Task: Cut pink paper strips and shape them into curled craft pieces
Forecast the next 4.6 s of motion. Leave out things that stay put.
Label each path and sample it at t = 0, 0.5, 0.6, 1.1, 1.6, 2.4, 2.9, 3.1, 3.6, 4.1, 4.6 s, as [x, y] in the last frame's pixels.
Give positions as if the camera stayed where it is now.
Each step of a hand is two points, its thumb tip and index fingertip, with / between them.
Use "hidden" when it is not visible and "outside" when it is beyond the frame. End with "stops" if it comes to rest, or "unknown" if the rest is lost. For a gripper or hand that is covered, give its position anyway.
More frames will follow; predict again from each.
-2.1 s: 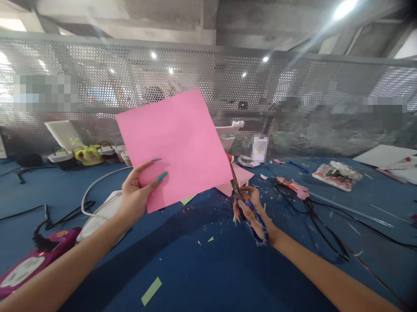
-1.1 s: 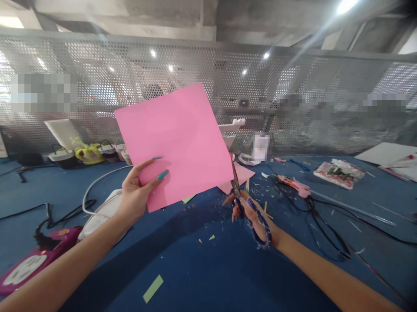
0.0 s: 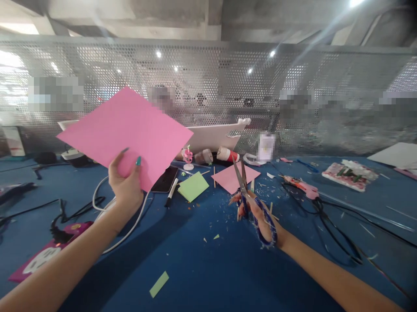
large pink paper sheet: [129, 135] [152, 138] [169, 142] [182, 145] [181, 146] [180, 145] [181, 147] [181, 146] [183, 144] [187, 136] [212, 129]
scissors with blue wrapped handles: [250, 205] [249, 204] [249, 205] [250, 205] [249, 205] [247, 206] [247, 206] [247, 206] [249, 209] [255, 205] [261, 198]
left hand: [142, 160]/[124, 152] [153, 166]/[139, 154] [163, 170]/[150, 154] [170, 173]/[160, 155] [170, 173]/[159, 155] [169, 173]/[159, 155] [169, 173]/[159, 155] [169, 172]/[160, 155] [170, 173]/[159, 154] [172, 166]/[162, 146] [192, 151]/[187, 132]
right hand: [249, 199]/[235, 200] [248, 198]/[236, 197] [248, 198]/[235, 198] [244, 199]/[236, 200] [243, 201]/[237, 201] [242, 203]/[236, 201] [241, 201]/[236, 202] [241, 201]/[235, 202] [237, 200]/[238, 205] [242, 197]/[244, 206] [251, 189]/[249, 200]

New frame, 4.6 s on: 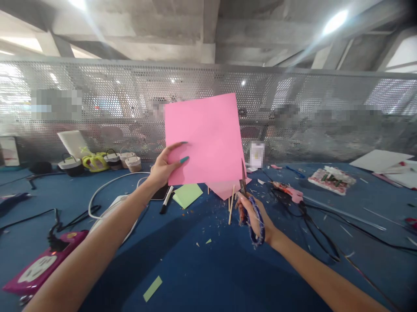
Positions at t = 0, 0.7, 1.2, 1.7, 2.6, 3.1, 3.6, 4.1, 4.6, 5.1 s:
large pink paper sheet: [204, 141] [202, 145] [202, 145] [202, 145] [201, 144] [201, 145] [201, 144] [207, 148] [208, 152] [209, 156]
scissors with blue wrapped handles: [248, 203] [246, 203] [245, 203] [246, 202] [246, 200] [246, 200] [247, 200] [251, 197] stops
left hand: [186, 161]/[181, 144] [185, 165]/[181, 148] [185, 164]/[181, 148] [184, 164]/[181, 148] [185, 164]/[181, 148] [185, 164]/[181, 148] [185, 164]/[181, 147] [190, 168]/[187, 151] [190, 169]/[188, 153] [192, 171]/[190, 155]

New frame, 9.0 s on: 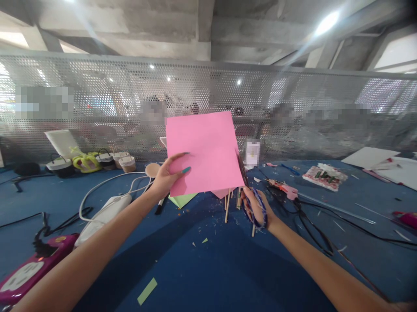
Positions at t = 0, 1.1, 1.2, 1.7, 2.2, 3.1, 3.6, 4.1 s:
large pink paper sheet: [203, 153] [205, 159] [207, 160] [213, 160] [210, 162] [203, 192] [205, 198] [205, 197]
scissors with blue wrapped handles: [248, 190] [251, 192] [252, 192] [259, 186] [256, 186] [252, 193] stops
left hand: [186, 170]/[182, 153] [186, 172]/[185, 156] [188, 172]/[187, 157] [193, 173]/[192, 156] [193, 177]/[190, 160] [187, 212]/[186, 190] [190, 216]/[188, 193] [190, 216]/[188, 194]
right hand: [241, 187]/[244, 199] [242, 189]/[245, 203] [244, 189]/[247, 203] [251, 184]/[250, 203] [247, 185]/[252, 200] [241, 195]/[251, 210] [242, 192]/[249, 210] [243, 197]/[247, 212]

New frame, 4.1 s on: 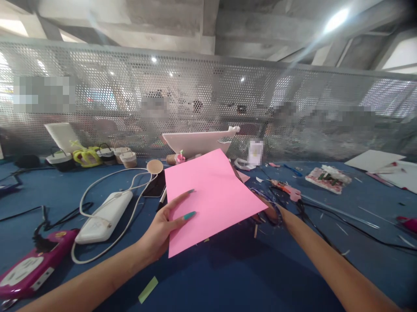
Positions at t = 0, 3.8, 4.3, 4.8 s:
large pink paper sheet: [208, 197] [215, 202] [215, 202] [206, 189]
left hand: [192, 216]/[190, 192] [197, 224]/[196, 197] [198, 227]/[196, 199] [187, 211]/[186, 187]

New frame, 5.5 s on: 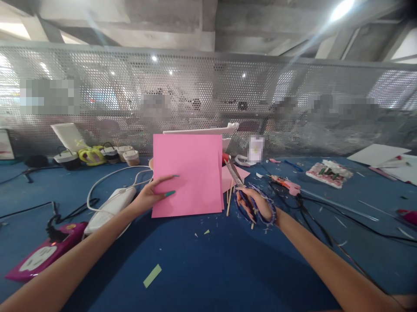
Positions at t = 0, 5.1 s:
large pink paper sheet: [188, 174] [207, 193]
scissors with blue wrapped handles: [245, 191] [254, 185]
left hand: [174, 194]/[175, 177] [188, 208]/[189, 185]
right hand: [238, 187]/[238, 200] [244, 188]/[250, 201]

